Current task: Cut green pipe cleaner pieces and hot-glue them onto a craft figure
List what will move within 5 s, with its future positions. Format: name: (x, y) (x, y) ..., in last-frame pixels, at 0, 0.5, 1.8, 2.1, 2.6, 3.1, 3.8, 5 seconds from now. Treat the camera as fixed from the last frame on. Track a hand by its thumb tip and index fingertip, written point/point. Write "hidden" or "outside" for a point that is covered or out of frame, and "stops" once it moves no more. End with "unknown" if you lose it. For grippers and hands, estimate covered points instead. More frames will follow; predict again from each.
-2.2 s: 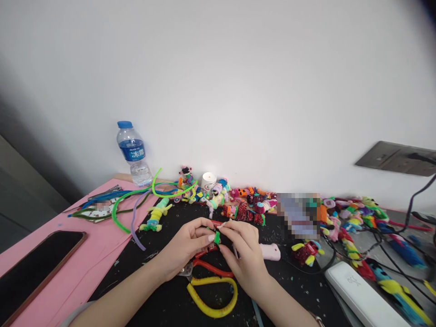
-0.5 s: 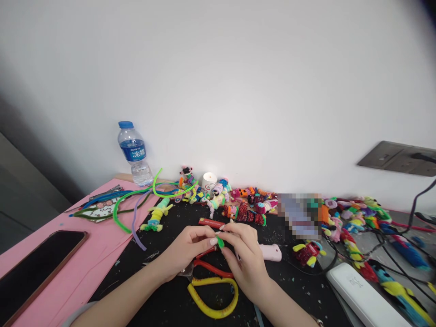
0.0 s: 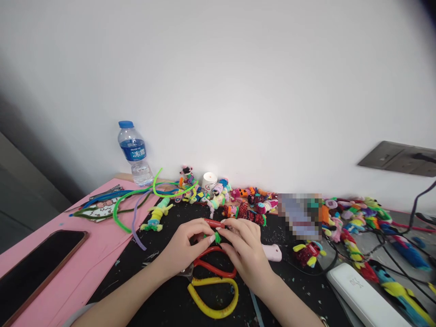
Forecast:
pink hot glue gun: (271, 253) (271, 253) (271, 253) (271, 253) (271, 253) (245, 245) (252, 249) (255, 250)
small green pipe cleaner head: (217, 238) (217, 240) (219, 239) (219, 240) (214, 230) (210, 226) (214, 229) (217, 235)
left hand: (214, 236)/(217, 242) (214, 238)/(217, 243) (217, 239)/(219, 246) (216, 238)/(220, 246) (211, 230)/(214, 236) (208, 225)/(210, 232) (211, 229)/(212, 236) (213, 234)/(215, 242)
right hand: (225, 241)/(218, 231) (223, 242)/(218, 233) (225, 241)/(220, 233) (225, 241)/(220, 233) (243, 241)/(234, 227) (266, 261)/(246, 234) (254, 260)/(251, 261) (248, 259)/(255, 266)

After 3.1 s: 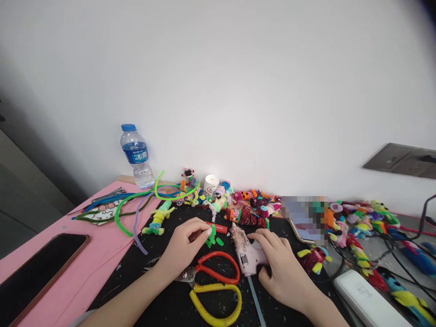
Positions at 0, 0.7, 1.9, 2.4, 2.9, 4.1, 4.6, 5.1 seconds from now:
pink hot glue gun: (248, 252) (256, 256) (259, 257) (259, 256) (260, 255) (249, 254) (273, 260) (273, 260)
small green pipe cleaner head: (213, 231) (216, 234) (219, 240) (220, 242) (221, 243) (210, 227) stops
left hand: (210, 230)/(213, 237) (213, 234)/(215, 242) (215, 239)/(217, 247) (216, 241)/(218, 249) (216, 243)/(219, 251) (207, 227)/(210, 232) stops
right hand: (270, 268)/(249, 239) (258, 267)/(255, 268) (252, 266)/(259, 274) (253, 264)/(259, 271) (254, 263)/(261, 272) (268, 264)/(252, 249) (238, 239)/(233, 246) (222, 234)/(222, 242)

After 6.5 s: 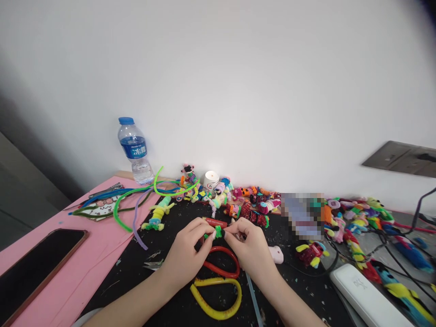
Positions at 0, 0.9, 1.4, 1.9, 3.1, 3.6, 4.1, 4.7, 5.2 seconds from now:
small green pipe cleaner head: (218, 232) (218, 233) (218, 234) (218, 234) (219, 228) (216, 227) (216, 224) (213, 222) (211, 220)
left hand: (212, 235)/(217, 239) (213, 235)/(217, 242) (214, 235)/(218, 244) (213, 234)/(218, 244) (217, 232)/(221, 230) (215, 229)/(220, 224) (215, 227)/(218, 222) (212, 225)/(214, 222) (211, 221)/(212, 220)
right hand: (227, 231)/(224, 237) (226, 233)/(223, 239) (226, 234)/(222, 240) (227, 235)/(222, 242) (226, 232)/(223, 233) (226, 233)/(219, 232) (226, 234)/(218, 231) (237, 235)/(228, 229) (266, 261)/(250, 237)

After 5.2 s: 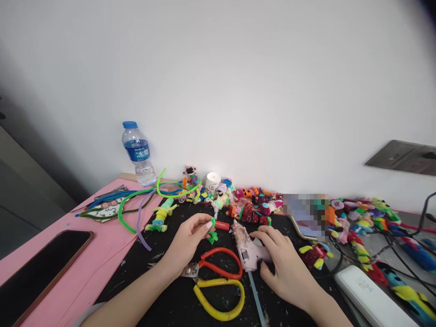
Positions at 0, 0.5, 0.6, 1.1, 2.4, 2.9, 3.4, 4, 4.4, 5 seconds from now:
pink hot glue gun: (249, 251) (250, 250) (251, 250) (263, 253) stops
small green pipe cleaner head: (213, 222) (213, 222) (212, 222) (218, 229) (223, 237) (223, 237) (223, 235) (222, 235) (223, 239) (224, 240)
left hand: (213, 223)/(214, 221) (213, 222)/(213, 221) (213, 222)/(213, 221) (218, 229)/(219, 227) (223, 237)/(223, 237) (222, 236)/(222, 234) (222, 235)/(222, 234) (221, 234)/(222, 232) (224, 237)/(222, 237) (224, 238)/(224, 238)
right hand: (269, 262)/(252, 239) (266, 262)/(254, 244) (264, 261)/(254, 244) (256, 261)/(263, 266) (257, 261)/(260, 268) (257, 260)/(262, 270) (257, 263)/(259, 269) (257, 262)/(263, 270) stops

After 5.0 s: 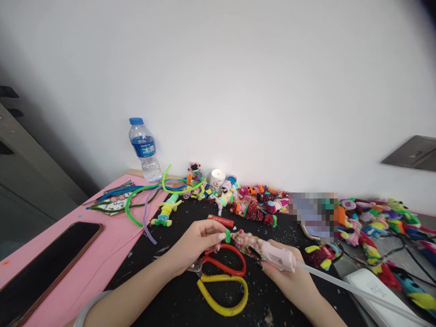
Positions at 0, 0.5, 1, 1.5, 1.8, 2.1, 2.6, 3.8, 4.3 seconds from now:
pink hot glue gun: (269, 252) (267, 252) (268, 251) (269, 251) (266, 245) (261, 249) (255, 258) stops
small green pipe cleaner head: (228, 236) (227, 233) (226, 234) (228, 238) (220, 222) (214, 215) (213, 214) (213, 213) (223, 228)
green pipe cleaner body: hidden hidden hidden hidden (216, 233) (216, 233) (216, 233) (224, 224) (225, 226)
left hand: (228, 235)/(227, 235) (227, 232)/(225, 231) (227, 232)/(225, 233) (229, 237)/(227, 236) (220, 223)/(220, 221) (214, 216)/(214, 214) (213, 215)/(213, 212) (213, 215)/(212, 211) (223, 227)/(225, 225)
right hand: (263, 260)/(269, 269) (261, 261)/(268, 270) (262, 259)/(268, 266) (262, 258)/(269, 266) (260, 255)/(261, 249) (269, 253)/(261, 240) (272, 249)/(260, 235) (233, 219)/(227, 219) (233, 226)/(222, 225)

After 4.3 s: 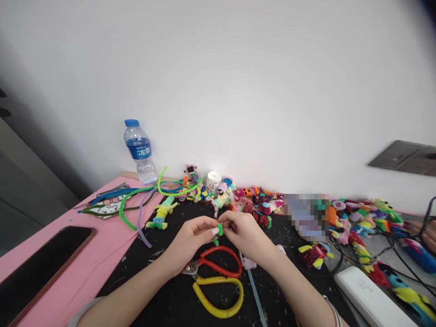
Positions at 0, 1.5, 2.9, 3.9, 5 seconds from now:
green pipe cleaner body: (221, 228) (225, 232) (211, 237) stops

